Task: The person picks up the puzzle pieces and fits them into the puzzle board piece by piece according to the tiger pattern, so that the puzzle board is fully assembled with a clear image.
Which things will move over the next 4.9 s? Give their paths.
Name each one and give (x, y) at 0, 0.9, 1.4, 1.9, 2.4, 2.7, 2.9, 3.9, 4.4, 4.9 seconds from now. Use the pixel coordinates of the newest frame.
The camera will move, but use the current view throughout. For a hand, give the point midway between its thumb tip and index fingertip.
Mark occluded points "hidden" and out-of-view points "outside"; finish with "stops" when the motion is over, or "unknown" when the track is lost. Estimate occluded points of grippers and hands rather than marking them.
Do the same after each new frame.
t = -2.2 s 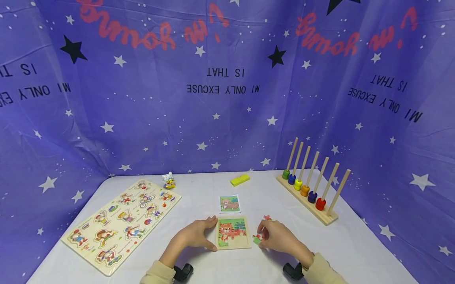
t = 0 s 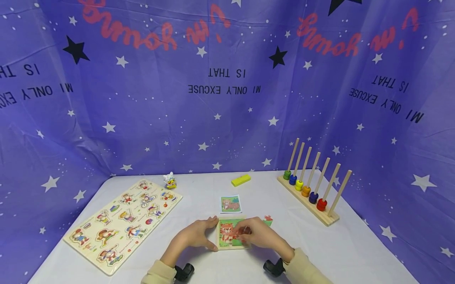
right hand: (235, 237) (232, 239) (232, 240) (233, 241) (233, 242) (234, 241) (240, 235) (266, 221) stops

